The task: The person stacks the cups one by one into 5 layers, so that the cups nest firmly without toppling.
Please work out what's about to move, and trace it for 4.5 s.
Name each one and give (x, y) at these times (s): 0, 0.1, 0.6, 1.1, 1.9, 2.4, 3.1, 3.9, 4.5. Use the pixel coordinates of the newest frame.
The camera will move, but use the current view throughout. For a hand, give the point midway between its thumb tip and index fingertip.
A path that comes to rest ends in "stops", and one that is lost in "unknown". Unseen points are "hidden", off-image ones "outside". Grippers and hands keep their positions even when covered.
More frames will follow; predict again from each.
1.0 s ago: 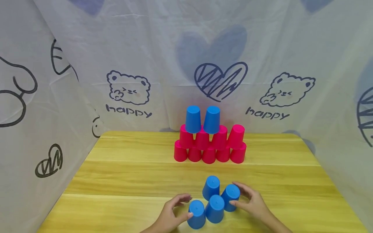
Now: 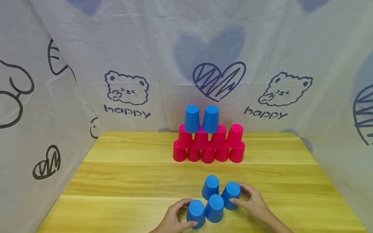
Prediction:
blue plastic cup: (231, 195) (231, 194) (229, 185) (233, 175) (236, 159) (235, 147) (235, 134) (231, 122) (230, 119)
blue plastic cup: (196, 214) (196, 214) (195, 211) (193, 205) stops
left hand: (195, 204) (195, 204) (194, 202) (193, 196) stops
right hand: (227, 186) (227, 185) (226, 176) (231, 167) (234, 152) (233, 141) (234, 127) (229, 116) (228, 113)

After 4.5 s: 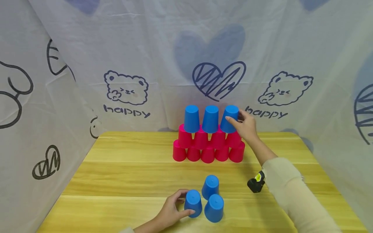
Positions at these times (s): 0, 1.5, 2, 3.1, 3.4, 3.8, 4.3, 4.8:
blue plastic cup: (193, 203) (190, 191) (186, 184) (184, 166) (185, 160) (184, 152) (181, 132) (184, 125)
left hand: (193, 195) (189, 184) (185, 178) (182, 162) (182, 156) (182, 148) (178, 129) (181, 121)
right hand: (228, 113) (240, 129) (233, 150) (220, 187) (219, 191) (216, 197) (214, 200) (212, 200)

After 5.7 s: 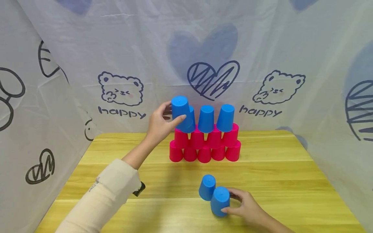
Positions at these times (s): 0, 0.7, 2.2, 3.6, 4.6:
blue plastic cup: (181, 113) (183, 106) (189, 99) (196, 97) (196, 98)
blue plastic cup: (220, 202) (228, 184) (231, 141) (227, 100) (220, 97)
left hand: (179, 109) (180, 103) (187, 96) (193, 94) (193, 94)
right hand: (218, 194) (226, 179) (229, 139) (224, 100) (219, 97)

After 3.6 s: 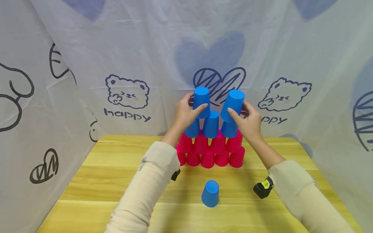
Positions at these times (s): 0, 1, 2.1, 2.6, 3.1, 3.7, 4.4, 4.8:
left hand: (199, 99) (199, 99) (193, 101) (199, 127) (213, 161) (212, 176) (209, 181) (210, 184)

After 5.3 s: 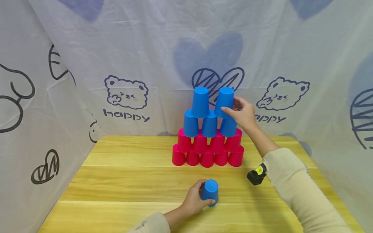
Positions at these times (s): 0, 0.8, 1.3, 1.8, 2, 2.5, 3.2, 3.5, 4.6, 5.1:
blue plastic cup: (210, 193) (209, 190) (206, 181) (202, 164) (202, 158) (201, 144) (202, 123) (204, 111) (206, 85) (210, 77)
left hand: (210, 186) (208, 185) (204, 176) (200, 161) (200, 155) (198, 142) (199, 124) (201, 112) (203, 88) (207, 80)

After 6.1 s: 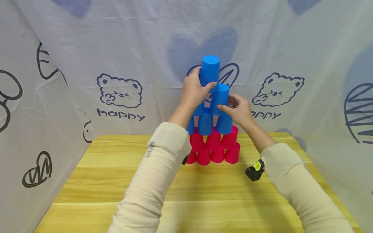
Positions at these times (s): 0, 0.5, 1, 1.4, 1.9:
left hand: (206, 77) (206, 77) (204, 77) (198, 76) (181, 85)
right hand: (219, 101) (219, 101) (219, 101) (220, 101) (227, 103)

